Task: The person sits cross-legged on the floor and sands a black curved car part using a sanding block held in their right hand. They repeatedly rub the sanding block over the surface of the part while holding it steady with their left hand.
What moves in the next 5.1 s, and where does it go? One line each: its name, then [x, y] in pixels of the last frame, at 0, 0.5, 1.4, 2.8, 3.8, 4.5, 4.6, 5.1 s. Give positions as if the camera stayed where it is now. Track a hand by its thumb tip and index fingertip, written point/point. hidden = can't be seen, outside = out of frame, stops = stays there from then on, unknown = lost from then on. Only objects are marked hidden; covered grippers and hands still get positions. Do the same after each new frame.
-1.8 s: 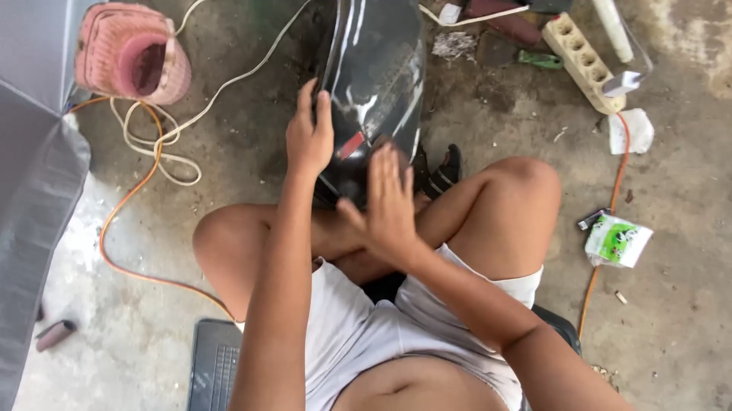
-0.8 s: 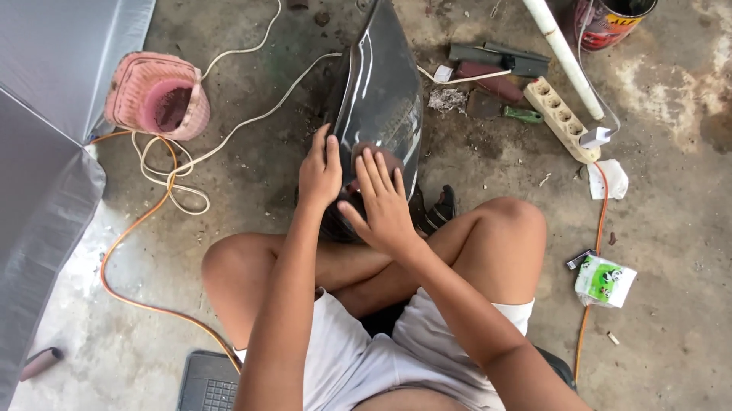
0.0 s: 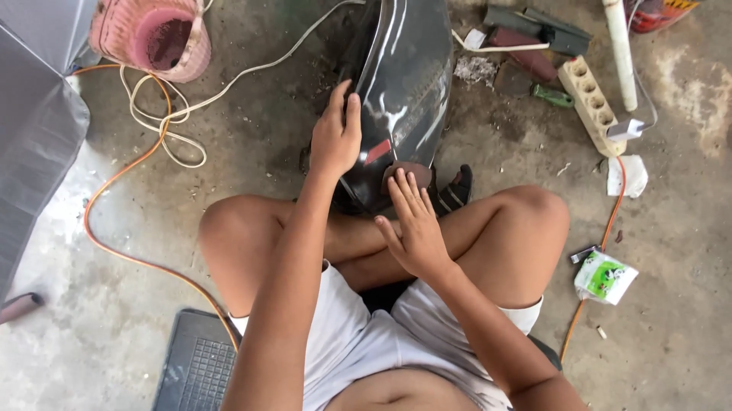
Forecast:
reddish-brown sanding block: [407, 177] [411, 155] [398, 127] [394, 130] [405, 166] [405, 142] [405, 144] [405, 164]
right hand: [376, 220]/[389, 177] [388, 158]/[397, 137] [363, 167]/[385, 116] [357, 178]/[379, 121] [363, 215]/[387, 161] [359, 183]/[391, 127] [359, 185]/[391, 128] [361, 205]/[390, 154]

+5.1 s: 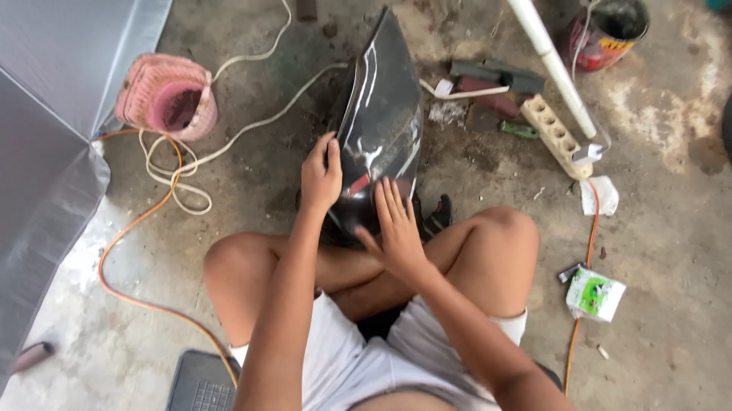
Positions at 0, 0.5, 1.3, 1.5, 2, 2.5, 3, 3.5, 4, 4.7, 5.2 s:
reddish-brown sanding block: [391, 192] [397, 192] [390, 188] [386, 163] [393, 167] [393, 192] [394, 177] [395, 177] [393, 190] [394, 198] [392, 182]
left hand: [335, 142]/[335, 135] [322, 169]/[320, 163] [322, 166]/[330, 151] [328, 168]/[336, 154] [331, 165]/[337, 153] [331, 167]/[338, 153] [332, 166]/[337, 151] [332, 171]/[338, 157] stops
right hand: [355, 232]/[377, 184] [363, 233]/[385, 185] [356, 233]/[377, 185] [356, 203]/[373, 157] [367, 200]/[384, 158] [364, 233]/[385, 184] [352, 217]/[380, 167] [356, 212]/[382, 166] [350, 232]/[378, 186] [346, 233]/[379, 188] [346, 221]/[379, 173]

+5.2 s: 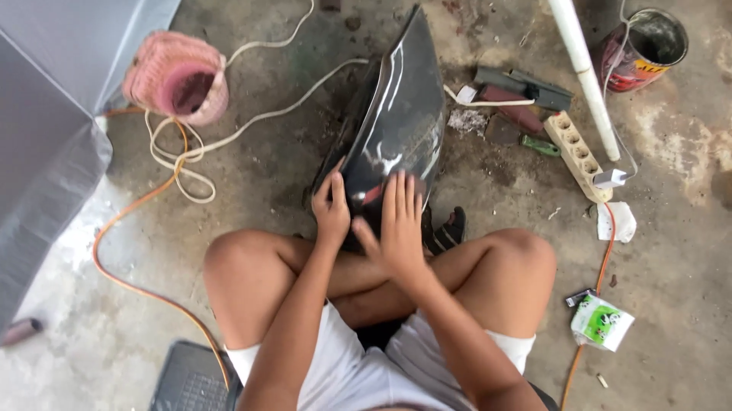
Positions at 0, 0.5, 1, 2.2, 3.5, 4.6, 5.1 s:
reddish-brown sanding block: [404, 188] [404, 187] [401, 205] [400, 205] [395, 195] [381, 200] [402, 179]
right hand: [351, 224]/[390, 178] [356, 219]/[392, 175] [353, 241]/[388, 197] [353, 239]/[382, 197] [356, 233]/[387, 180] [352, 235]/[380, 186] [373, 202]/[399, 163]

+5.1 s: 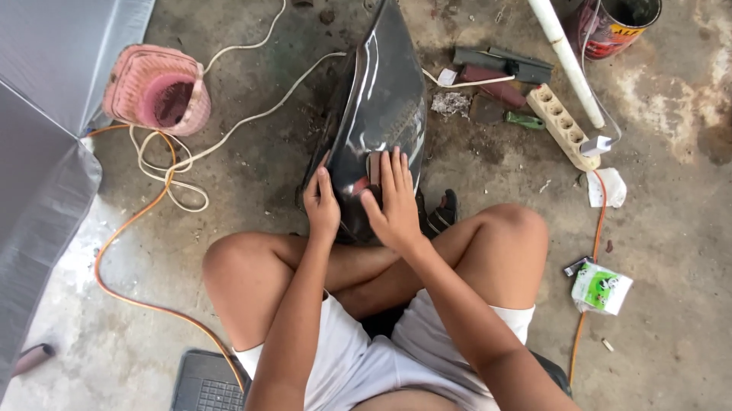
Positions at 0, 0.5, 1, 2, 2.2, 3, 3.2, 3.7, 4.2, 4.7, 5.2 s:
reddish-brown sanding block: [388, 169] [373, 196] [382, 191] [377, 189] [385, 174] [386, 173] [373, 198] [370, 194] [391, 174] [386, 179] [373, 199]
right hand: [362, 195]/[383, 154] [343, 233]/[368, 181] [352, 224]/[377, 176] [346, 220]/[375, 172] [357, 198]/[380, 156] [358, 197]/[382, 156] [345, 233]/[369, 184] [348, 223]/[367, 178] [366, 195]/[387, 157] [358, 205]/[382, 164] [348, 231]/[370, 185]

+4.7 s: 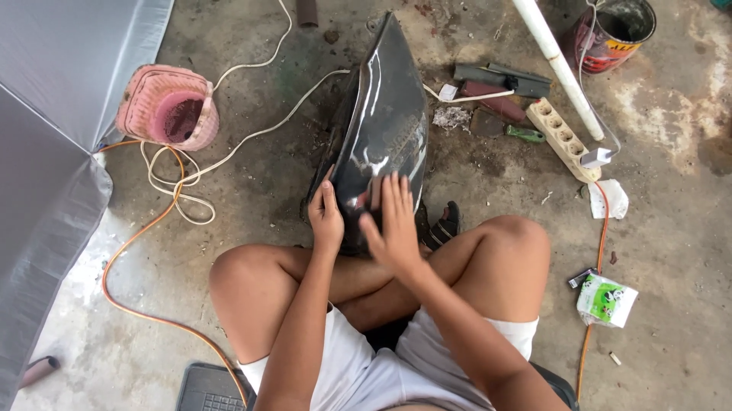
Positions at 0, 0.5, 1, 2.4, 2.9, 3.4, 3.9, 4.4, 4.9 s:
reddish-brown sanding block: [389, 193] [375, 212] [382, 199] [374, 216] [375, 214] [372, 213] [371, 213] [368, 195] [374, 214]
right hand: [362, 218]/[385, 178] [351, 243]/[373, 198] [355, 227]/[379, 183] [347, 254]/[370, 205] [349, 249]/[372, 203] [347, 245]/[366, 199] [347, 248]/[367, 202] [343, 233]/[363, 183] [349, 253]/[370, 205]

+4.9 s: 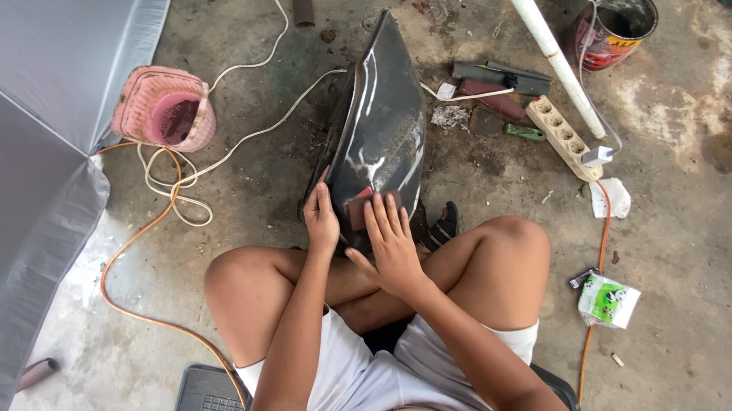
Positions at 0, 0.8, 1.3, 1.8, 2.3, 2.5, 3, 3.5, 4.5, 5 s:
reddish-brown sanding block: [371, 212] [372, 214] [364, 185] [370, 207] [381, 239] [369, 198] [379, 236] [387, 240] [366, 183] [373, 203]
right hand: [346, 252]/[367, 203] [350, 256]/[368, 204] [341, 215]/[359, 165] [347, 245]/[362, 194] [358, 275]/[377, 230] [343, 233]/[361, 182] [359, 275]/[374, 224] [371, 285]/[383, 232] [342, 219]/[359, 164] [349, 258]/[361, 201]

